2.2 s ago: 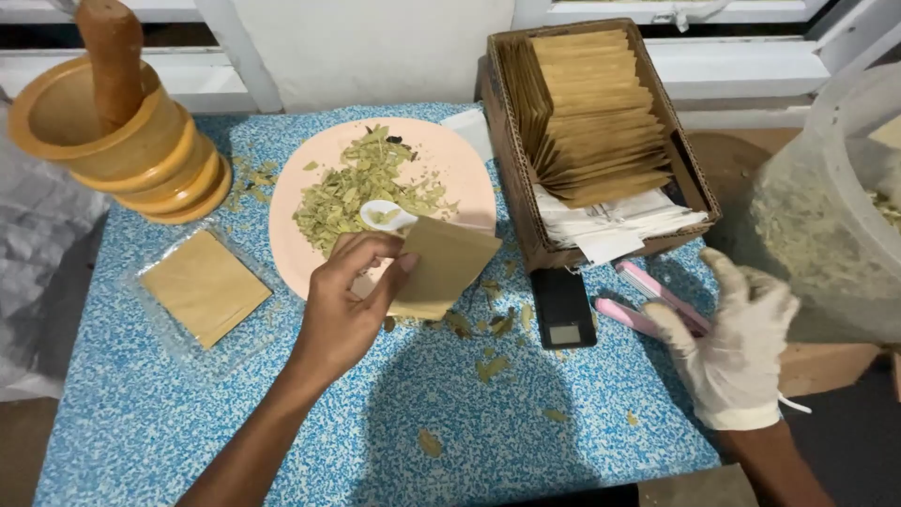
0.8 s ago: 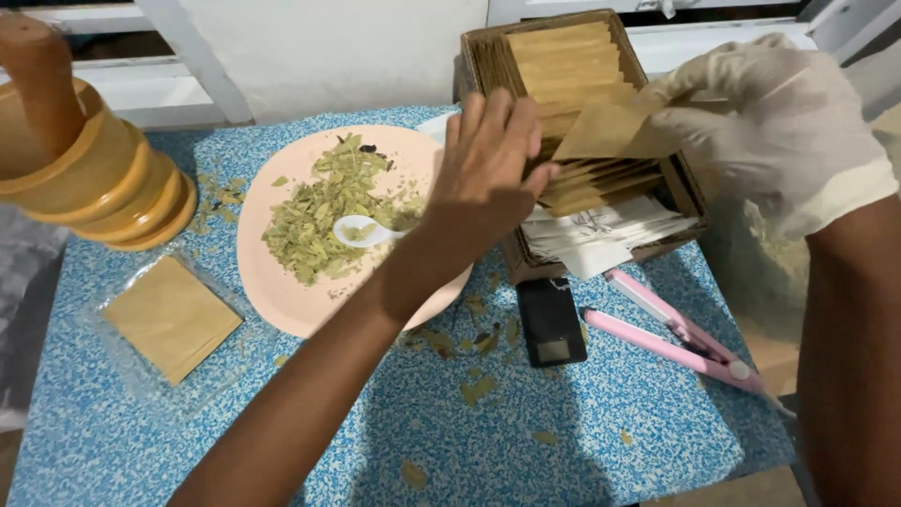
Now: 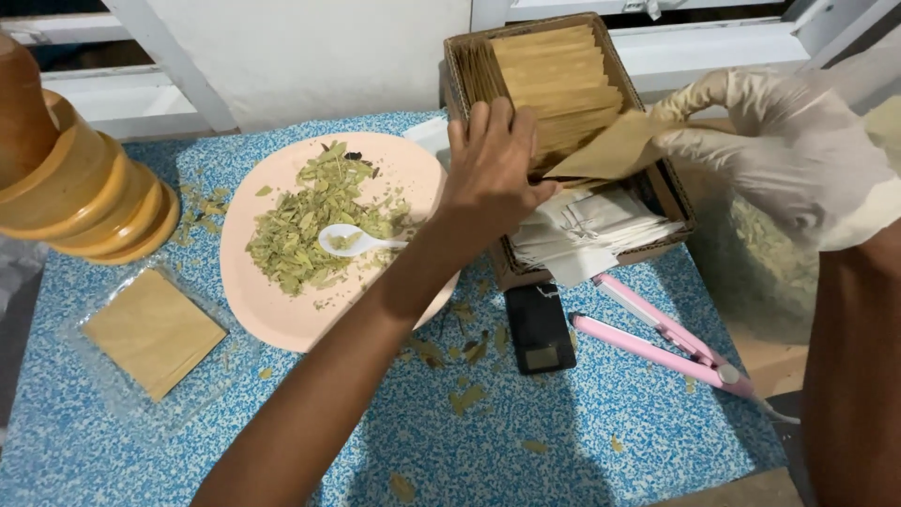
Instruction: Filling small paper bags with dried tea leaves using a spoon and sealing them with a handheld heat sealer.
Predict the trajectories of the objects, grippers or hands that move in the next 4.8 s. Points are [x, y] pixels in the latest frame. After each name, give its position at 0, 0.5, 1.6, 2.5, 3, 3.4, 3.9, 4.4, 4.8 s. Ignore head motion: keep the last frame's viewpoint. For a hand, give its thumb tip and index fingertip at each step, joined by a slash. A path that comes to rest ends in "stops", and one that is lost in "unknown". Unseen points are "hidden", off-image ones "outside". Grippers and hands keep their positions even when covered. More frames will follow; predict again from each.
brown paper pouch: [612, 151] [585, 173] [575, 188] hidden hidden hidden hidden hidden hidden
left hand: [561, 187]/[534, 146] [490, 163]/[528, 145] [570, 178]/[543, 146] [565, 150]/[548, 194] [568, 150]/[557, 179] [569, 146]/[558, 181] [567, 150]/[558, 180] [570, 156]/[565, 174] [560, 205]/[579, 202]
right hand: [698, 107]/[694, 82] [626, 162]/[619, 150] [590, 186]/[615, 185] [587, 224]/[584, 215] [573, 223]/[568, 210] [577, 232]/[584, 218] [570, 230]/[579, 213] [588, 222]/[583, 201] [585, 215]/[580, 195]

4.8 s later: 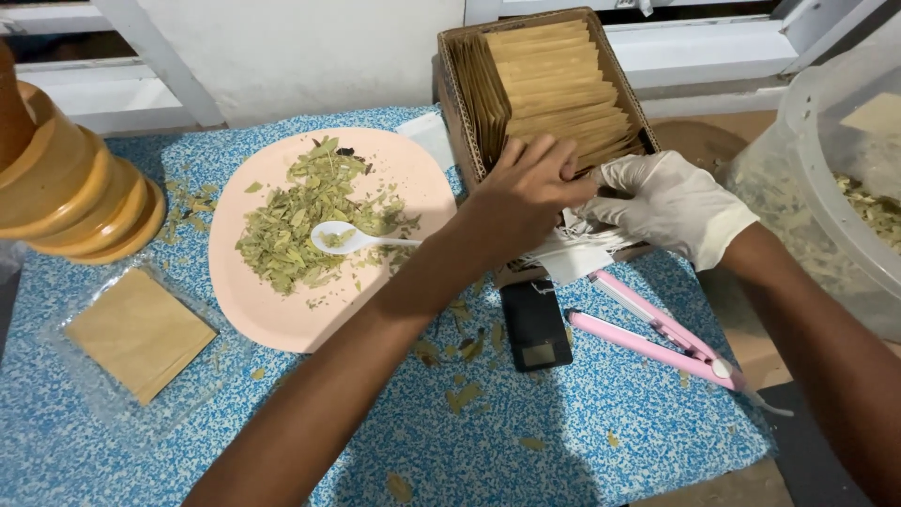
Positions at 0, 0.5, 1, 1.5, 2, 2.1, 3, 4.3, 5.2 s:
white filled tea bag: hidden [569, 209] [564, 201] [566, 200] [582, 161] [581, 152] [400, 309] [387, 341] [384, 323]
left hand: [555, 200]/[574, 197] [548, 165]/[559, 182] [525, 183]/[555, 173] [546, 183]/[533, 188] [537, 161]/[525, 168] [534, 155]/[521, 163] [394, 307]/[393, 306] [413, 341]/[397, 310] [396, 325]/[389, 307]
right hand: [581, 211]/[575, 191] [601, 208]/[583, 197] [607, 206]/[581, 205] [600, 204]/[605, 220] [656, 200]/[614, 168] [658, 169]/[628, 140] [397, 294]/[403, 291] [413, 313]/[414, 319] [405, 318]/[409, 343]

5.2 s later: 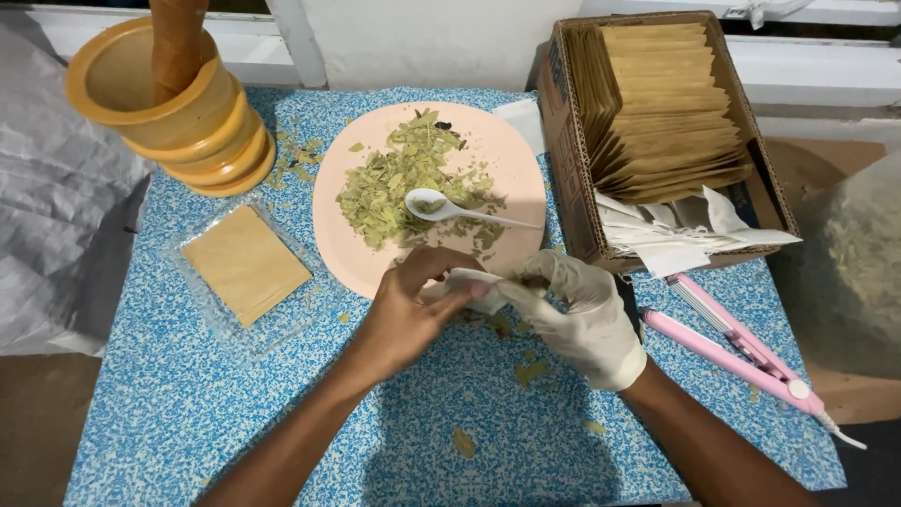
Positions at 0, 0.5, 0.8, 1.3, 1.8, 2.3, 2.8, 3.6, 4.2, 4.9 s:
left hand: [484, 293]/[478, 275] [488, 295]/[480, 272] [487, 289]/[479, 277] [488, 296]/[476, 284] [484, 295]/[479, 279] [484, 289]/[483, 272] [480, 293]/[482, 273] [479, 284]/[472, 269] [482, 287]/[476, 280] [472, 279]/[472, 278]
right hand: [499, 286]/[501, 309] [485, 286]/[495, 297] [486, 285]/[497, 289] [480, 283]/[491, 292] [489, 283]/[499, 294] [490, 283]/[501, 293] [497, 289]/[504, 294] [492, 287]/[495, 290] [479, 297]/[483, 299] [497, 301]/[499, 299]

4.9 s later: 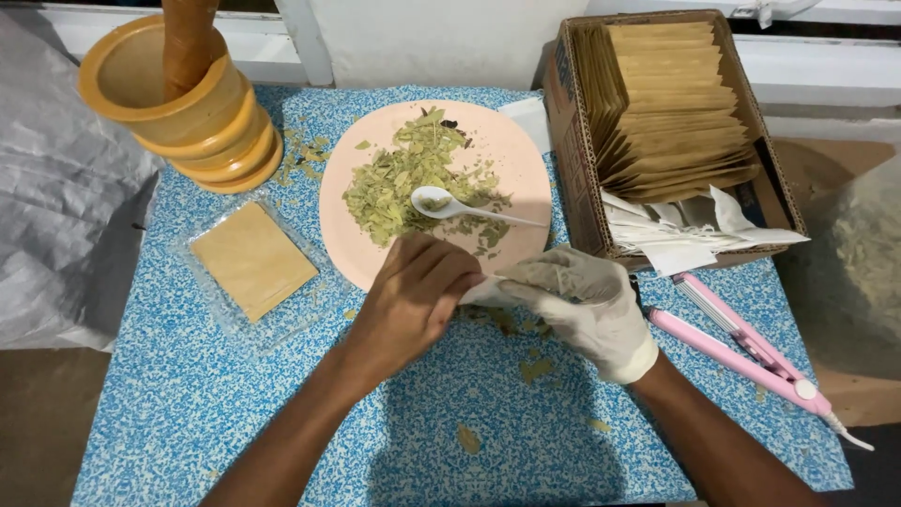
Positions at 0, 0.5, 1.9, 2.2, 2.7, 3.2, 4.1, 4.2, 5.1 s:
white filled tea bag: [486, 293] [489, 295] [490, 299] [495, 294] [500, 295] [498, 294] [510, 279] [518, 275] [510, 266]
left hand: [477, 278]/[477, 277] [471, 275]/[471, 272] [505, 316]/[503, 270] [498, 303]/[493, 278] [494, 296]/[492, 286] [494, 287]/[496, 280] [489, 278]/[491, 278] [484, 274]/[487, 273] [478, 278]/[480, 259]
right hand: [503, 299]/[505, 297] [505, 288]/[507, 274] [489, 300]/[493, 284] [499, 302]/[509, 279] [498, 291]/[511, 274] [498, 281]/[508, 263] [519, 295]/[513, 276] [540, 321]/[568, 259] [687, 348]/[702, 320]

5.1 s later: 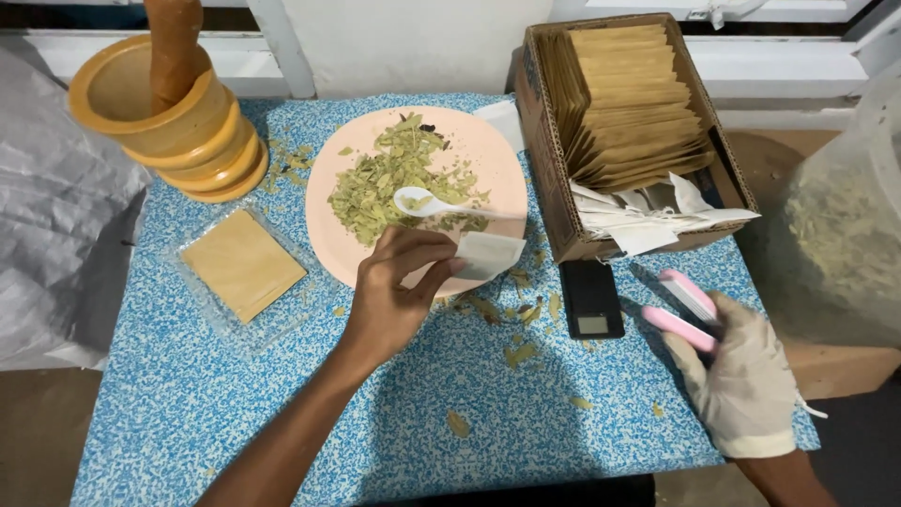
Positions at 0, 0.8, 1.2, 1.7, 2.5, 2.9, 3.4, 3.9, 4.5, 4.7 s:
white filled tea bag: [487, 255] [478, 253] [474, 255] [494, 263] [481, 277] stops
pink handheld heat sealer: [693, 318] [529, 263] [510, 259] [513, 263] [509, 271] stops
left hand: [458, 268]/[459, 250] [445, 261]/[446, 245] [446, 260]/[450, 249] [461, 275]/[465, 261] [464, 280]/[465, 265] stops
right hand: [658, 324]/[672, 300] [490, 315]/[531, 233] [491, 299]/[512, 231] [532, 259]/[493, 241] [487, 293]/[500, 273] [488, 291]/[499, 271] [490, 293]/[501, 270] [491, 291]/[498, 265] [495, 295]/[504, 266] [500, 296]/[515, 274]

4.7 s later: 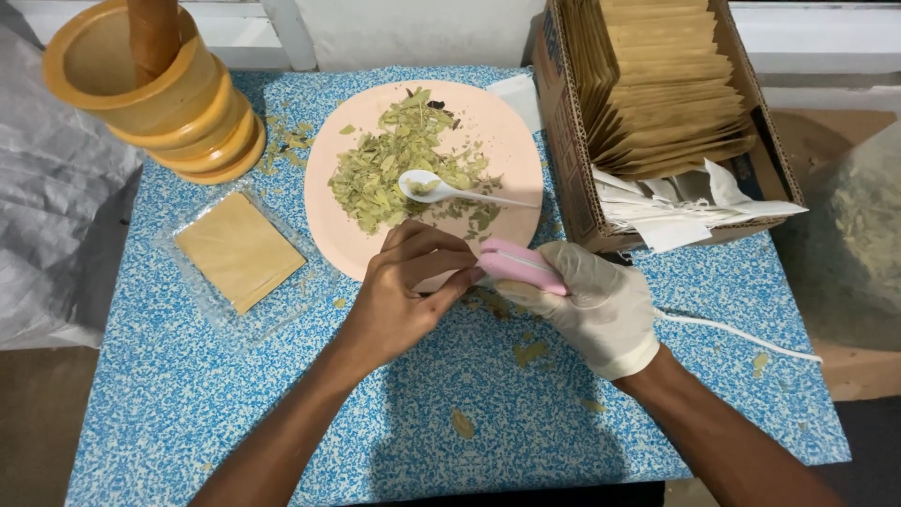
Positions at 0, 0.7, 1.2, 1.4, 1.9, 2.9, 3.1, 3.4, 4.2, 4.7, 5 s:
right hand: [510, 292]/[527, 267] [507, 277]/[541, 274] stops

